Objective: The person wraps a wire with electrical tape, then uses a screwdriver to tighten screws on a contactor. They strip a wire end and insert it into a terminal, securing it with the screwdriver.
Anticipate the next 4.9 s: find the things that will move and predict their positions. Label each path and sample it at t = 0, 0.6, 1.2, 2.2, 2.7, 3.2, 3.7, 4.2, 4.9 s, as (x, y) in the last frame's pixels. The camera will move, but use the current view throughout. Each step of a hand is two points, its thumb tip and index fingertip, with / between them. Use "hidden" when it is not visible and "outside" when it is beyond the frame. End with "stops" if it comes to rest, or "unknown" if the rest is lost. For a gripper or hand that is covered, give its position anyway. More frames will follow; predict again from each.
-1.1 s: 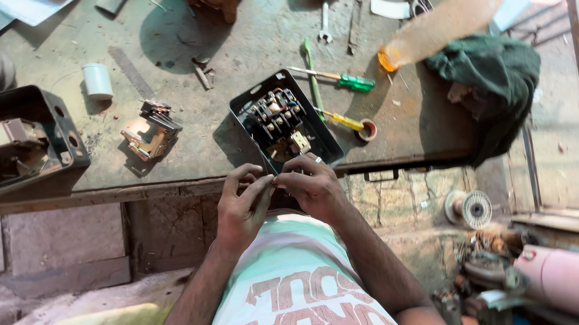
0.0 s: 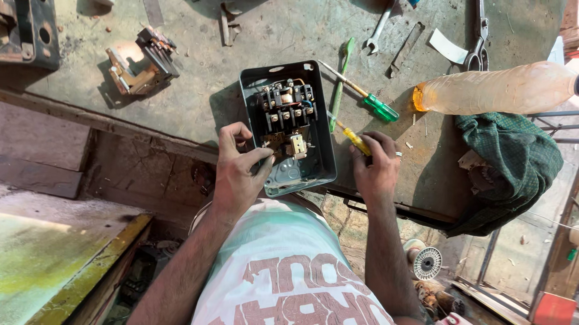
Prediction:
yellow-handled screwdriver: (351, 136) (370, 142) (368, 150) (337, 166) (306, 149) (305, 147) (306, 149) (294, 153) (291, 149)
right hand: (353, 148)/(361, 136) (366, 154)/(380, 139) (365, 159)/(379, 146) (344, 179)/(362, 167) (313, 152)/(328, 133) (306, 148)/(327, 136) (306, 148)/(329, 138) (296, 151)/(311, 139) (300, 152)/(307, 126)

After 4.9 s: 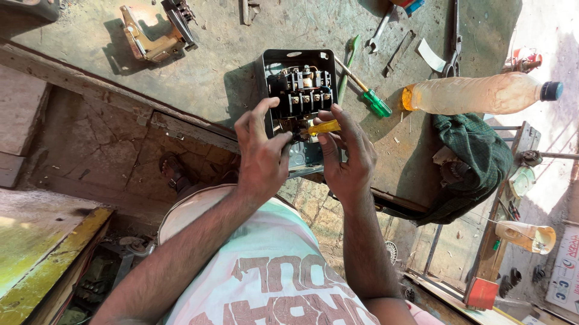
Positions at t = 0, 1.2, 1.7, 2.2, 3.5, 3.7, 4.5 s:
right hand: (323, 133)/(335, 108) (313, 131)/(341, 100) (311, 131)/(341, 100) (307, 134)/(332, 102) (313, 134)/(332, 120) (309, 137)/(327, 123) (306, 137)/(326, 123)

